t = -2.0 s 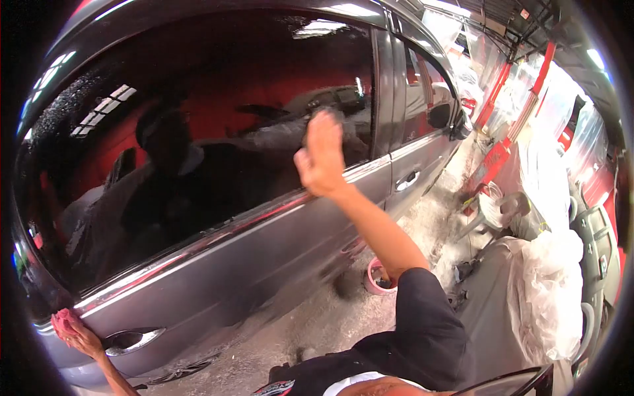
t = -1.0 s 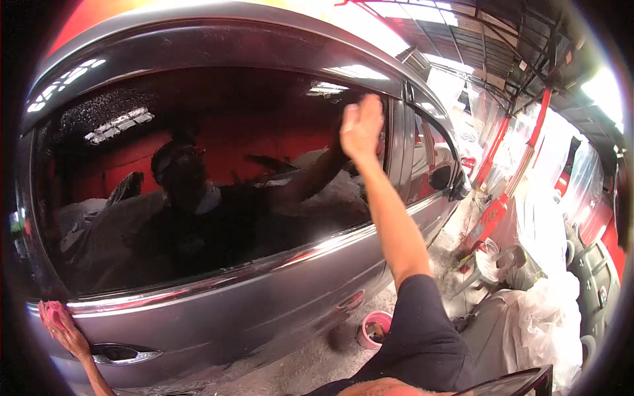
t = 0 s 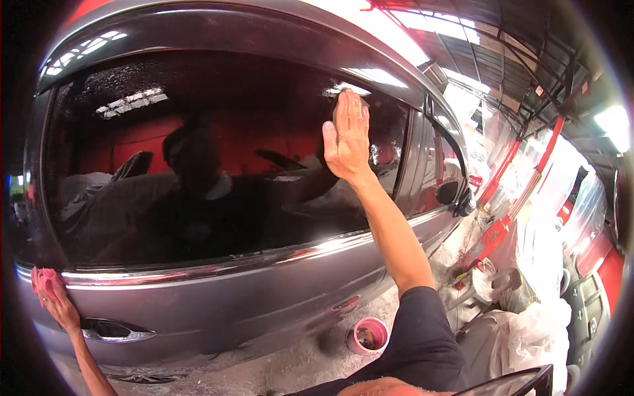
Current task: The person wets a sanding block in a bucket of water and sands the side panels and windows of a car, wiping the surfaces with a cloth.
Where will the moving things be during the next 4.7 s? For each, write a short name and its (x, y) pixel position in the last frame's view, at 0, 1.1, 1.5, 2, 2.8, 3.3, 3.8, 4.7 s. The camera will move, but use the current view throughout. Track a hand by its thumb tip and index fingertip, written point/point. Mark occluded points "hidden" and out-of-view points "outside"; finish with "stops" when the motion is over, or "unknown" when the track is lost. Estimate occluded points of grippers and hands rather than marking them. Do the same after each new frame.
small sanding block: (347, 107) (241, 86) (190, 83) (265, 86) hidden hidden (214, 202) (50, 118)
left hand: (52, 277)/(39, 264) (50, 281)/(36, 268) (56, 294)/(41, 273) stops
right hand: (338, 119)/(353, 93) (232, 132)/(246, 93) (183, 97)/(211, 57) (241, 83)/(265, 70) (244, 198)/(283, 208) (310, 197)/(323, 206) (210, 207)/(245, 185) (49, 151)/(46, 112)

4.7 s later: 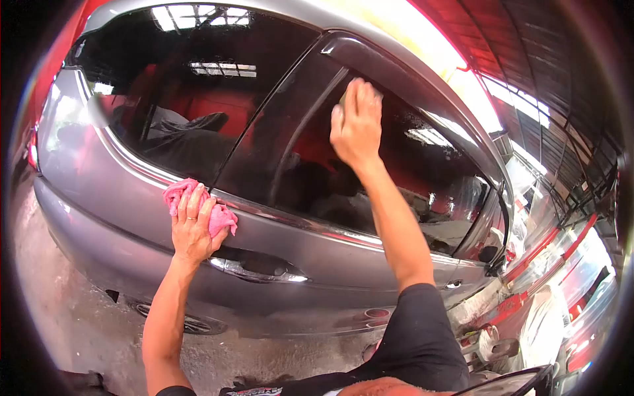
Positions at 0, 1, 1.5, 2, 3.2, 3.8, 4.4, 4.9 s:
pink cloth: (199, 206) (199, 206) (199, 206) (198, 206) (201, 208) (207, 209) (403, 146) (458, 225)
small sanding block: (355, 97) (345, 126) (303, 186) hidden hidden (438, 223) hidden hidden
left hand: (225, 221)/(212, 194) (223, 220)/(211, 193) (223, 219)/(211, 194) (225, 219)/(211, 193) (222, 215)/(210, 193) (224, 215)/(217, 194) (414, 153)/(415, 133) (459, 231)/(465, 218)
right hand: (335, 115)/(349, 88) (327, 154)/(325, 129) (308, 198)/(295, 180) (308, 191)/(296, 169) (420, 157)/(432, 145) (438, 220)/(439, 219) outside (404, 349)/(398, 352)

